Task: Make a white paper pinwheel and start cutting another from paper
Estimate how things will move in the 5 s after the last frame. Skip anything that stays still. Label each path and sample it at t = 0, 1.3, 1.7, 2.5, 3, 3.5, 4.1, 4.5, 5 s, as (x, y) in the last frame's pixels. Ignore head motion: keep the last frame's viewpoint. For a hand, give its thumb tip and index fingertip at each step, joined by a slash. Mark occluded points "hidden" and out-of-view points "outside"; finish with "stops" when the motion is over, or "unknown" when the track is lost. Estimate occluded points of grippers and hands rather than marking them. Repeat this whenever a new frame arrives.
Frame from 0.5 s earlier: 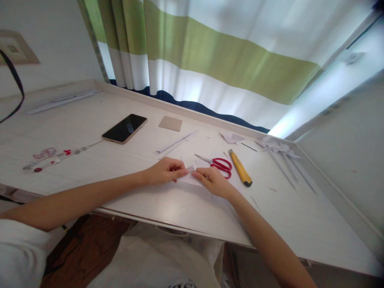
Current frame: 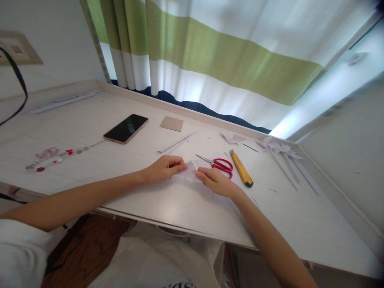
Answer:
folded white paper triangle: (190, 171) (188, 167) (184, 171) (186, 167) (187, 174) (187, 172) (173, 167) (170, 164) (169, 164)
red-handled scissors: (218, 164) (218, 164) (214, 164) (212, 159) (207, 164) (210, 164) (212, 167) (198, 171) (194, 176)
left hand: (188, 168)/(178, 174) (187, 164)/(187, 169) (186, 165)/(185, 168) (187, 168)/(184, 163) (188, 175)/(187, 170) (190, 179)/(188, 175) (186, 165)/(182, 175) (182, 159)/(179, 171) (181, 158)/(177, 169)
right hand: (196, 175)/(204, 183) (199, 174)/(203, 179) (216, 162)/(217, 163) (216, 162)/(216, 156) (197, 171)/(203, 164) (196, 172)/(203, 165) (206, 165)/(202, 168) (195, 171)/(187, 174) (193, 175)/(182, 182)

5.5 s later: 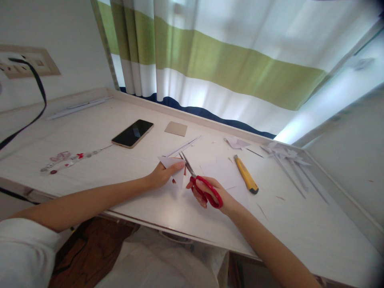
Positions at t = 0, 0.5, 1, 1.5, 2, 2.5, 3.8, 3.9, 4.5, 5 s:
left hand: (186, 163)/(182, 175) (185, 163)/(182, 174) (185, 164)/(182, 176) (186, 164)/(182, 176) (186, 164)/(182, 176) (185, 164)/(182, 175) (185, 164)/(182, 176) (185, 164)/(182, 176) (182, 160)/(193, 162) (182, 160)/(191, 160)
right hand: (197, 181)/(187, 187) (198, 181)/(188, 189) (197, 181)/(188, 190) (196, 182)/(189, 190) (196, 182)/(191, 191) (196, 182)/(193, 192) (195, 183)/(197, 194) stops

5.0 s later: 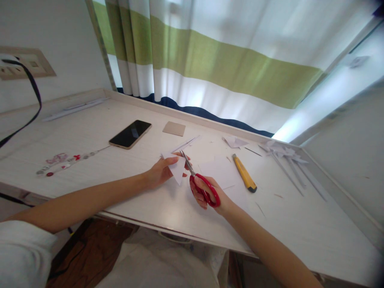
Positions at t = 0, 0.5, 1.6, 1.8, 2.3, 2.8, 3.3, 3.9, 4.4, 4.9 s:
folded white paper triangle: (176, 167) (175, 166) (176, 167) (176, 167) (174, 167) (172, 165) (170, 163) stops
red-handled scissors: (197, 179) (197, 179) (197, 179) (198, 179) (198, 178) (198, 179) (198, 182) (218, 164) (220, 163) (226, 159)
left hand: (180, 160)/(189, 160) (180, 158)/(188, 161) (179, 157)/(186, 160) (179, 158)/(186, 159) (180, 160)/(186, 160) (184, 161)/(184, 161) (185, 163)/(183, 165) stops
right hand: (195, 178)/(195, 191) (195, 177)/(196, 191) (195, 178)/(195, 191) (195, 178)/(195, 191) (196, 177)/(196, 190) (198, 176)/(193, 189) (202, 176)/(190, 194) (212, 161)/(211, 170) (219, 165)/(225, 164) (226, 162)/(230, 163)

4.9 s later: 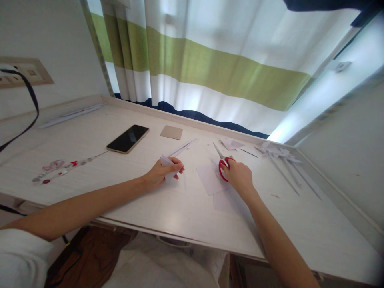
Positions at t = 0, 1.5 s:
red-handled scissors: (223, 162) (217, 168)
right hand: (223, 164)/(227, 165) (217, 164)/(218, 162)

